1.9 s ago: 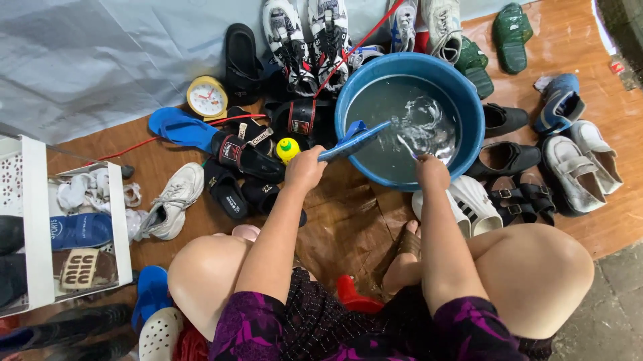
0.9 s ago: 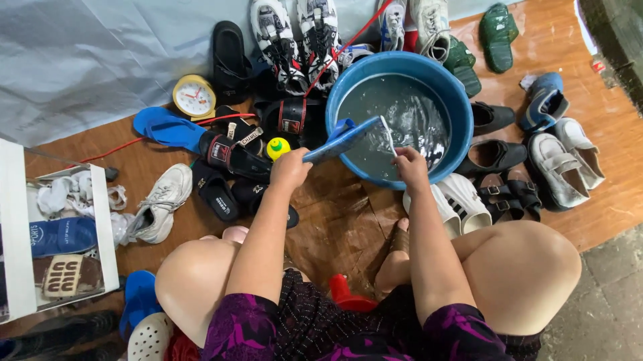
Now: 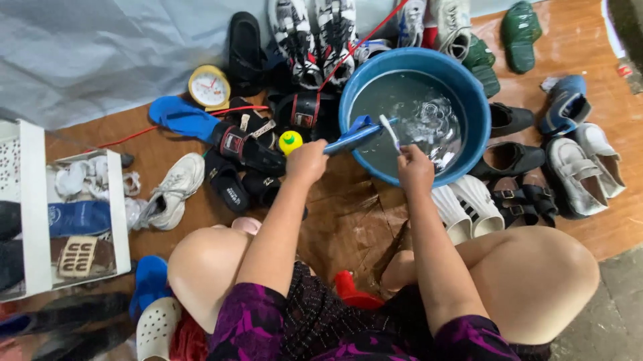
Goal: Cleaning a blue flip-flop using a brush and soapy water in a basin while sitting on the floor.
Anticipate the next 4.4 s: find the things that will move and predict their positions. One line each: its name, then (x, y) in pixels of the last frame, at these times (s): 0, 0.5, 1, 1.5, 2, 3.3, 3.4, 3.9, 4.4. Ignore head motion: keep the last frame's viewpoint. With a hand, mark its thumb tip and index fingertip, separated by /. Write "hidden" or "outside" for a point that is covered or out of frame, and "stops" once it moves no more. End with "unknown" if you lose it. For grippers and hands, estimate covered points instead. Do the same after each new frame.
blue flip-flop: (354, 136) (354, 133) (363, 139) (367, 144) (353, 157) (344, 157) stops
white and purple toothbrush: (392, 136) (382, 137) (410, 139) (393, 150) (368, 163) (407, 149) (392, 147) (391, 149) (402, 154)
left hand: (323, 157)/(324, 155) (332, 152)/(330, 144) (329, 155)/(332, 152) (331, 156)/(339, 146) (324, 178)/(328, 161) (313, 171)/(301, 162) (311, 171)/(301, 160) (309, 168)/(300, 155) (309, 171)/(298, 161)
right hand: (404, 158)/(401, 151) (395, 162)/(393, 152) (418, 156)/(417, 154) (404, 165)/(403, 161) (382, 176)/(381, 171) (420, 167)/(418, 163) (405, 165)/(404, 159) (402, 166)/(399, 160) (417, 171)/(415, 166)

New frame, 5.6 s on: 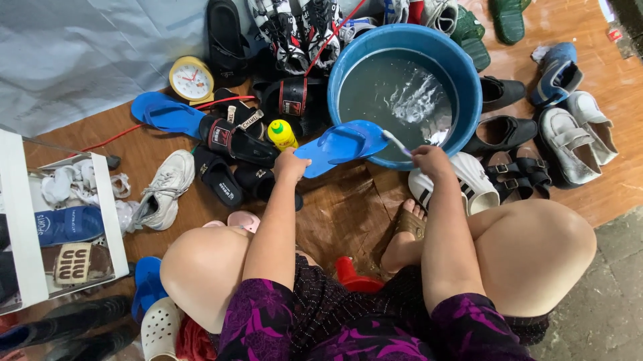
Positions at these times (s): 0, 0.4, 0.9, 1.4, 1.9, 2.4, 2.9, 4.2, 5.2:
blue flip-flop: (340, 146) (340, 146) (340, 146) (339, 145) (339, 145) (339, 145) (334, 140) (347, 131) (350, 133)
white and purple toothbrush: (400, 145) (393, 157) (391, 152) (398, 146) (397, 145) (403, 145) (408, 144) (374, 126) (358, 141)
left hand: (308, 161)/(294, 153) (308, 161)/(294, 152) (309, 160)/(294, 151) (309, 159)/(294, 152) (309, 160)/(295, 152) (311, 153)/(297, 148) (308, 146)/(297, 142) (327, 150)/(323, 139) (325, 150)/(323, 139)
right hand: (416, 159)/(411, 155) (406, 164)/(404, 162) (406, 164)/(403, 160) (412, 161)/(410, 156) (411, 158)/(409, 155) (413, 154)/(412, 155) (414, 156)/(412, 152) (393, 148)/(388, 137) (381, 156)/(375, 147)

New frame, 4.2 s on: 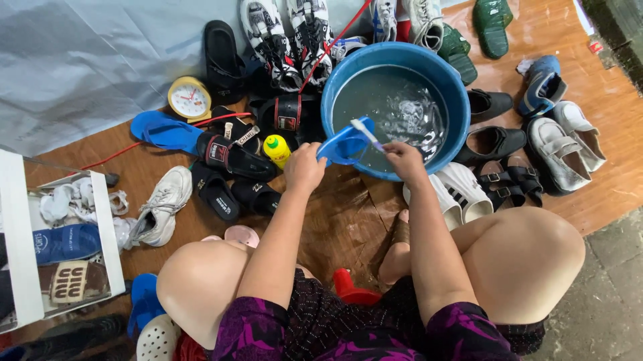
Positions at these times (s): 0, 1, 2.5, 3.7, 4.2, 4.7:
white and purple toothbrush: (370, 136) (354, 151) (399, 138) (368, 133) (384, 134) (377, 140)
left hand: (324, 161)/(320, 151) (322, 161)/(320, 150) (312, 165)/(309, 156) (316, 171)/(308, 164) stops
right hand: (389, 158)/(383, 147) (377, 165)/(371, 157) (409, 157)/(404, 150) (380, 153)/(378, 148) (390, 155)/(390, 151) (383, 161)/(385, 157)

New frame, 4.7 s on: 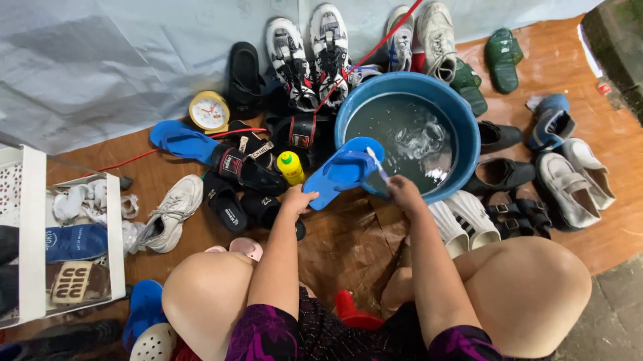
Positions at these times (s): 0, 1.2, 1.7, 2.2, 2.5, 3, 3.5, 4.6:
white and purple toothbrush: (380, 167) (381, 184) (382, 176) (384, 180) (376, 184) (395, 172) (365, 179) (349, 182)
left hand: (319, 193)/(307, 188) (312, 184)/(298, 186) (310, 183)/(294, 186) (311, 185)/(295, 187) (311, 184)/(295, 186) (315, 178)/(306, 182) (317, 179)/(311, 183) (312, 186)/(303, 184)
right hand: (385, 189)/(387, 184) (393, 197)/(392, 193) (390, 191)/(391, 189) (393, 192)/(395, 191) (391, 196)/(390, 196) (408, 184)/(405, 182) (382, 193)/(379, 191) (370, 194)/(366, 188)

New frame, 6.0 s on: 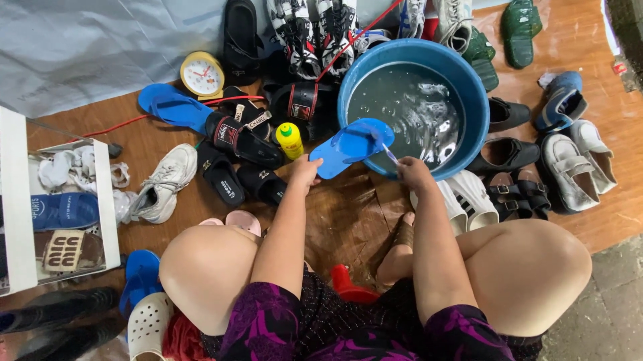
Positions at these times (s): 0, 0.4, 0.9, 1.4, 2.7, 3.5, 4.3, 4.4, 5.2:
blue flip-flop: (350, 146) (348, 146) (344, 144) (342, 143) (349, 140) (418, 127) (355, 153) (348, 151) (340, 154)
white and purple toothbrush: (388, 151) (396, 150) (382, 161) (392, 145) (407, 125) (421, 105) (355, 149) (371, 138) (378, 157)
left hand: (322, 159)/(310, 158) (320, 158)/(308, 157) (316, 156)/(303, 155) (315, 156)/(302, 155) (319, 157)/(308, 152) (362, 155)/(347, 148) (330, 145)/(320, 148) (326, 146)/(314, 146) (308, 148)/(296, 148)
right hand: (398, 165)/(396, 163) (409, 164)/(409, 161) (397, 174)/(398, 171) (403, 161)/(402, 157) (405, 145)/(402, 146) (404, 131)/(410, 137) (371, 166)/(370, 159) (381, 164)/(381, 153) (385, 177)/(383, 172)

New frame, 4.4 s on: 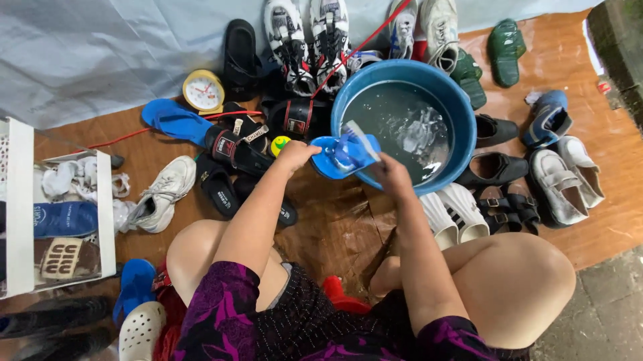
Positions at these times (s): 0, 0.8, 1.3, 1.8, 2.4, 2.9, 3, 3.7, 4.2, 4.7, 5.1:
blue flip-flop: (344, 156) (336, 159) (335, 159) (335, 158) (336, 159) (333, 152) stops
white and purple toothbrush: (366, 143) (373, 162) (359, 160) (371, 157) (375, 158) (404, 164) (389, 153) (367, 155) (377, 159) (357, 156) (371, 153)
left hand: (323, 151)/(312, 152) (305, 153)/(295, 154) (303, 153)/(294, 154) (303, 153)/(294, 156) (302, 152)/(294, 156) (300, 148)/(291, 154) stops
right hand: (375, 169)/(375, 158) (379, 182)/(378, 177) (367, 175)/(365, 162) (374, 171)/(373, 160) (380, 173)/(378, 161) (411, 177)/(406, 169) (396, 173)/(393, 161) (372, 170)/(372, 159) (381, 175)/(380, 164) (364, 175)/(363, 162) (378, 172)/(374, 159)

